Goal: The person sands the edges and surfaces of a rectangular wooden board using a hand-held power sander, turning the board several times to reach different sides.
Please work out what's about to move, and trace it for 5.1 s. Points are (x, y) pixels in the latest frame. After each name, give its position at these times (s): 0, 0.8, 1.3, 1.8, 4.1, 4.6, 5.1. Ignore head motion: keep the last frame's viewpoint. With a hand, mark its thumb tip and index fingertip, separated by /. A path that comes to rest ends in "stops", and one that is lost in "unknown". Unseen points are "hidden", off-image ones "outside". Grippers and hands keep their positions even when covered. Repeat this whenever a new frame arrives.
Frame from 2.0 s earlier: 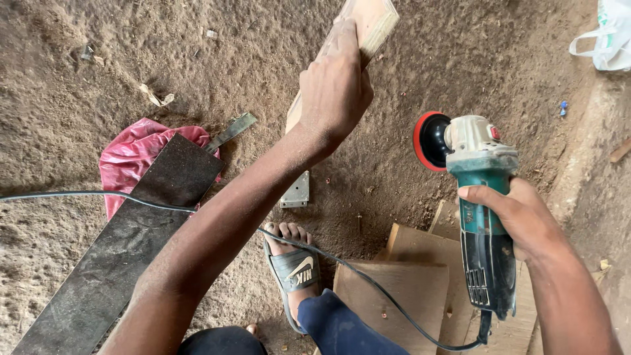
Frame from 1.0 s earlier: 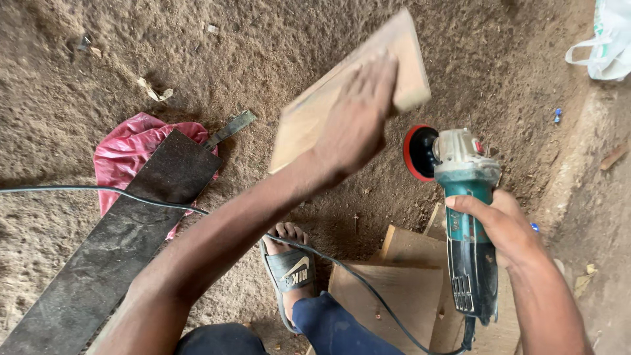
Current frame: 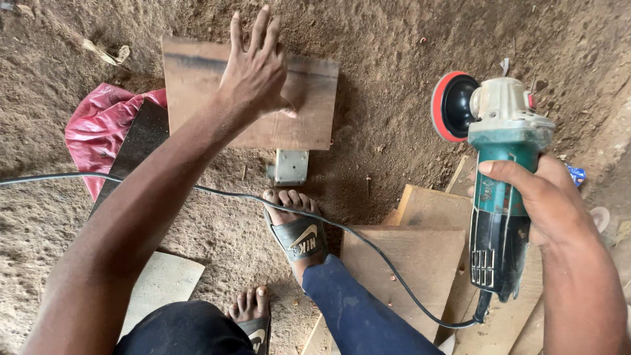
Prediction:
rectangular plywood board: (250, 95) (334, 44) (275, 41) (265, 70) outside (170, 4) (245, 25)
teal power sander with red disc: (505, 168) (503, 163) (547, 145) (447, 173) hidden hidden (406, 35)
left hand: (291, 117)/(271, 40) (276, 70)/(258, 44) (242, 77)/(245, 39) (280, 92)/(284, 48) outside (175, 21)/(159, 25) (249, 53)/(247, 62)
right hand: (489, 167)/(485, 155) (491, 161)/(483, 158) (528, 170)/(523, 136) (422, 215)/(427, 151) unknown

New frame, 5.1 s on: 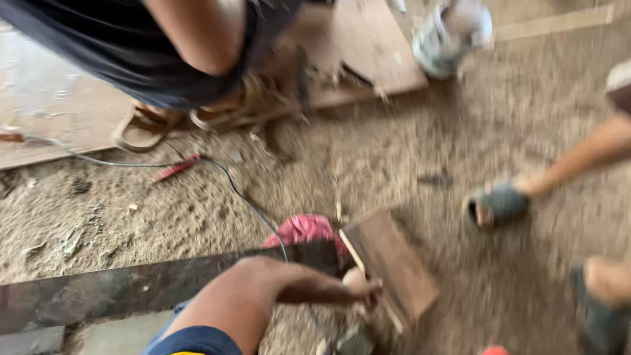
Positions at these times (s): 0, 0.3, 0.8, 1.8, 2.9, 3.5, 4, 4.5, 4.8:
rectangular plywood board: (389, 270) (369, 222) (362, 230) (356, 231) (388, 251) (380, 248) (383, 252) (379, 248) (384, 253)
teal power sander with red disc: (495, 351) outside outside outside outside (415, 286) (421, 302) (410, 289) (428, 307)
left hand: (379, 282)/(373, 286) (358, 246)/(354, 252) (343, 236)/(377, 198) (361, 215)/(363, 206) (372, 229)/(367, 222) (374, 233)/(365, 227) (370, 232)/(369, 230) (366, 232)/(367, 229) (368, 229)/(364, 226)
right hand: (468, 328)/(463, 332) outside outside outside (425, 348)/outside (397, 277)/(409, 282) (403, 291)/(416, 297) (393, 281)/(407, 287) (410, 294)/(426, 297)

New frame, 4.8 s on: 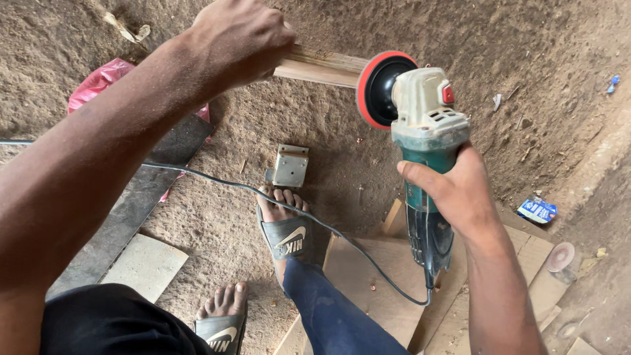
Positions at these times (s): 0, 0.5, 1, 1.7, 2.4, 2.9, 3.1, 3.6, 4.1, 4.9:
rectangular plywood board: (315, 68) (311, 67) (315, 69) (311, 67) (308, 67) (306, 66) (305, 65) (322, 55) (317, 50) (316, 70)
teal power sander with red disc: (429, 164) (411, 160) (429, 164) (416, 153) (411, 148) (401, 147) (412, 146) (478, 168) (464, 195) (428, 172)
left hand: (268, 46)/(258, 44) (270, 48)/(262, 45) (271, 46)/(261, 46) (274, 43)/(262, 44) (281, 42)/(265, 46) (277, 32)/(264, 42) (276, 31)/(263, 42) (281, 28)/(277, 23) (287, 21)/(275, 14) (281, 36)/(258, 37)
right hand: (404, 167)/(415, 136) (388, 172)/(398, 142) (404, 170)/(414, 145) (391, 164)/(403, 136) (386, 156)/(402, 128) (379, 157)/(387, 131) (387, 156)/(397, 132) (458, 168)/(461, 156) (448, 194)/(450, 183) (404, 175)/(414, 157)

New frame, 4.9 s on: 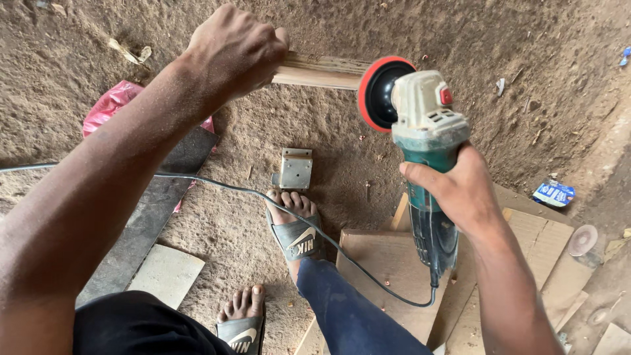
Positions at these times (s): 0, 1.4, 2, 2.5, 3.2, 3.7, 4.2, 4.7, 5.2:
rectangular plywood board: (311, 72) (310, 68) (303, 46) (285, 22) (346, 64) (302, 59) (304, 62) (410, 73) (410, 74)
teal power sander with red disc: (430, 165) (461, 164) (456, 200) (450, 198) (461, 200) (388, 149) (388, 147) (362, 133) (363, 142)
left hand: (273, 42)/(251, 46) (266, 26)/(252, 33) (270, 30)/(246, 4) (200, 6)/outside (275, 65)/(280, 49) (291, 75)/(305, 52) (292, 71)/(303, 58) (295, 76)/(300, 60) (298, 82)/(305, 61)
right hand: (406, 170)/(415, 151) (443, 165)/(446, 152) (441, 200)/(444, 189) (437, 196)/(438, 187) (444, 205)/(445, 186) (363, 167)/(370, 143) (363, 161)/(371, 134) (340, 151)/(354, 122) (339, 154)/(350, 126)

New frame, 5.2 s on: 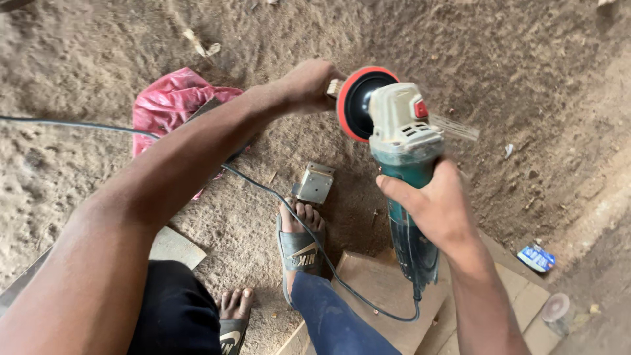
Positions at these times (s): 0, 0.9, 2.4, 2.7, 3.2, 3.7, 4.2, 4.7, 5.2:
rectangular plywood board: (446, 124) (383, 108) (361, 93) (382, 105) (387, 99) (367, 84) (464, 129) (483, 124) (438, 131)
teal power sander with red disc: (407, 176) (463, 208) (430, 182) (461, 202) (510, 222) (471, 244) (465, 247) (464, 252) (472, 258)
left hand: (341, 107)/(352, 90) (334, 99)/(346, 86) (336, 95)/(346, 84) (334, 95)/(345, 84) (334, 97)/(339, 80) (336, 82)/(323, 60) (437, 164)/(428, 150) (473, 163)/(454, 150) (386, 142)/(412, 123)
right hand: (384, 182)/(395, 159) (442, 206)/(446, 191) (417, 190)/(423, 178) (443, 198)/(448, 186) (499, 212)/(498, 206) (461, 237)/(460, 235) (457, 241)/(451, 240) (454, 243)/(451, 242) (464, 252)/(459, 246)

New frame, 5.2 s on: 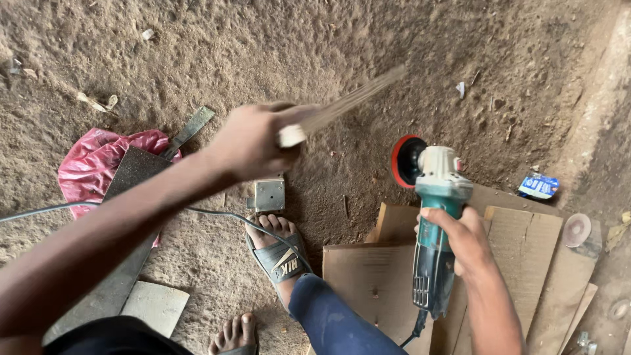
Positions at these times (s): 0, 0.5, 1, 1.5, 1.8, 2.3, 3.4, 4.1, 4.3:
rectangular plywood board: (340, 106) (276, 120) (332, 97) (335, 101) (337, 97) (265, 122) (288, 113) (294, 111) (296, 109)
teal power sander with red disc: (440, 215) (364, 201) (307, 187) (300, 186) (325, 185) (343, 179) (373, 175) (411, 165) (417, 160)
left hand: (294, 138)/(312, 109) (238, 140)/(251, 114) (241, 127)/(251, 109) (254, 134)/(252, 119) (242, 130)/(256, 110) (244, 135)/(257, 114) (241, 130)/(255, 115) stops
right hand: (428, 213)/(426, 207) (346, 215)/(352, 189) (284, 203)/(299, 169) (280, 205)/(293, 175) (302, 199)/(309, 168) (321, 191)/(329, 166) (353, 184)/(360, 161) (389, 169)/(396, 156) (396, 165)/(403, 150)

